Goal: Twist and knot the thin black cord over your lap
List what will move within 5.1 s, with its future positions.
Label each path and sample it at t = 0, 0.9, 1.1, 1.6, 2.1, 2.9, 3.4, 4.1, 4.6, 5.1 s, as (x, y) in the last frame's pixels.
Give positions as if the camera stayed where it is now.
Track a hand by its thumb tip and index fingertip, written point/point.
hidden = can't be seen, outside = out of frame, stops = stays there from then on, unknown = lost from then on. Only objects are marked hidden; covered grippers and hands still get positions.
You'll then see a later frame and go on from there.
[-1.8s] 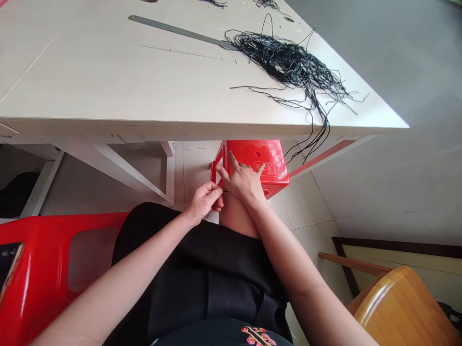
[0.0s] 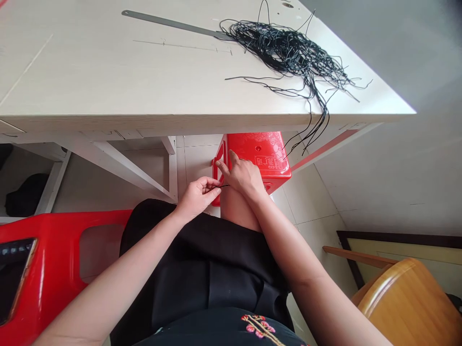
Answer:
right hand: (217, 161)/(231, 154) (218, 162)/(232, 152) (218, 162)/(231, 155) (218, 163)/(232, 155) (217, 163)/(231, 158) (219, 163)/(231, 164) (218, 163)/(231, 166) (218, 164)/(230, 168) stops

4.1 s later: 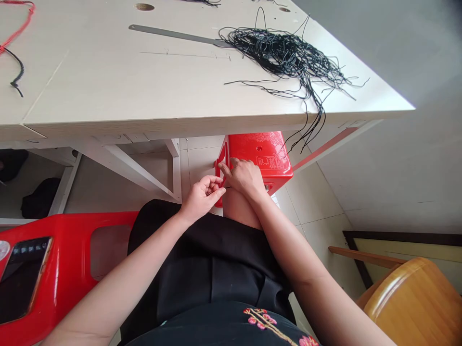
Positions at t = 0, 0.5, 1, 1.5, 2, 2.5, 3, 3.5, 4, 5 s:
thin black cord: (228, 187) (228, 189) (227, 189) (227, 188) (220, 196) (220, 197) (221, 198) (221, 198) (221, 198) (225, 198)
left hand: (225, 189)/(223, 184) (224, 188)/(223, 186) (223, 184)/(218, 187) (216, 183)/(218, 182) unknown
right hand: (220, 164)/(232, 168) (219, 164)/(231, 170) (218, 163)/(230, 169) (218, 165)/(230, 170) (214, 169)/(224, 173) (214, 171)/(224, 174) (216, 171)/(224, 173) stops

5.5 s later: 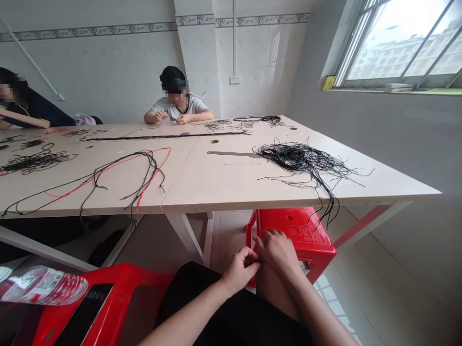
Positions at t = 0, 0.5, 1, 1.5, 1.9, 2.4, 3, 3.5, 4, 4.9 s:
thin black cord: (259, 261) (262, 259) (264, 258) (267, 259) (270, 260) (270, 256) (267, 250) (268, 249) (270, 248) (285, 251)
left hand: (260, 265)/(257, 261) (259, 245)/(255, 248) (253, 244)/(253, 242) (264, 261)/(265, 256) (266, 261)/(267, 259) (265, 254)/(266, 248) (262, 246)/(262, 240) (261, 245)/(260, 241) (265, 240)/(266, 241) (278, 247)/(278, 249)
right hand: (255, 234)/(263, 239) (259, 234)/(266, 238) (261, 234)/(269, 238) (262, 232)/(270, 238) (263, 233)/(272, 237) (262, 230)/(272, 237) (258, 226)/(271, 238) (258, 224)/(270, 237) (267, 217)/(268, 230) (297, 217)/(278, 218)

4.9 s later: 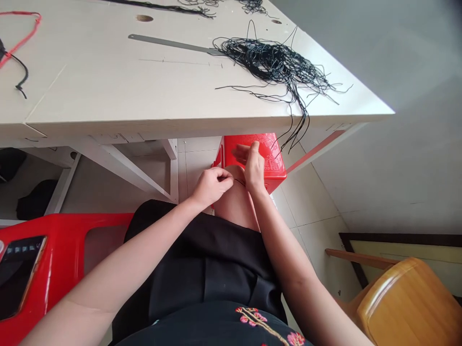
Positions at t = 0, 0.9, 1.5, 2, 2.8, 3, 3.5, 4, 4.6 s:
thin black cord: (240, 182) (238, 191) (238, 195) (235, 202) (225, 206) (229, 207) (228, 204) (220, 203) (214, 227)
left hand: (233, 179)/(233, 181) (223, 205)/(222, 208) (216, 201)/(213, 206) (205, 193)/(202, 198) (218, 213)/(220, 219) (226, 221)/(225, 223) (221, 221)/(222, 227) (214, 215)/(211, 214) (202, 214)/(212, 210)
right hand: (256, 145)/(236, 150) (225, 199)/(226, 207) (222, 204)/(223, 208) (266, 213)/(265, 219) (217, 219)/(213, 215) (222, 213)/(224, 221) (223, 209)/(225, 216) (214, 217)/(218, 218) (225, 217)/(230, 227)

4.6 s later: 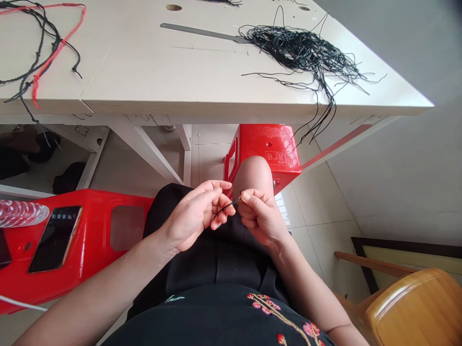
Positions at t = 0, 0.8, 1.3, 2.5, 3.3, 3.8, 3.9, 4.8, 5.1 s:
thin black cord: (232, 203) (240, 200) (242, 187) (253, 192) (242, 187) (254, 221) (254, 222) (250, 212) (254, 208)
left hand: (223, 189)/(231, 188) (240, 193)/(236, 200) (234, 187)/(227, 194) (230, 200)/(231, 197) (242, 188)/(239, 192) (247, 219)/(242, 224) (247, 220)/(242, 225) (242, 210)/(238, 215) (239, 207)/(235, 213)
right hand: (244, 194)/(247, 204) (232, 200)/(232, 209) (229, 207)/(223, 208) (231, 197)/(230, 207) (247, 189)/(244, 193) (277, 246)/(275, 253) (290, 248)/(288, 255) (262, 213)/(261, 220) (280, 197)/(276, 200)

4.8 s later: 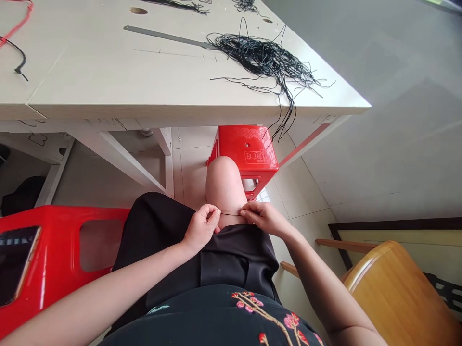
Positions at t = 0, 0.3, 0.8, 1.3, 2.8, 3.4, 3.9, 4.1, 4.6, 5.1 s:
thin black cord: (230, 211) (235, 207) (233, 207) (237, 208) (225, 189) (221, 181) (225, 179) (224, 176) (225, 176) (222, 174)
left hand: (222, 210)/(219, 216) (220, 208)/(216, 214) (219, 207)/(217, 212) (224, 207)/(222, 211) (220, 186)/(220, 191) (218, 178)/(216, 184) (219, 176)/(218, 183) (219, 174)/(217, 181) (219, 174)/(217, 180) (215, 171)/(213, 178)
right hand: (241, 211)/(242, 218) (258, 194)/(256, 197) (253, 195)/(249, 189) (252, 203)/(249, 201) (225, 172)/(239, 151) unknown

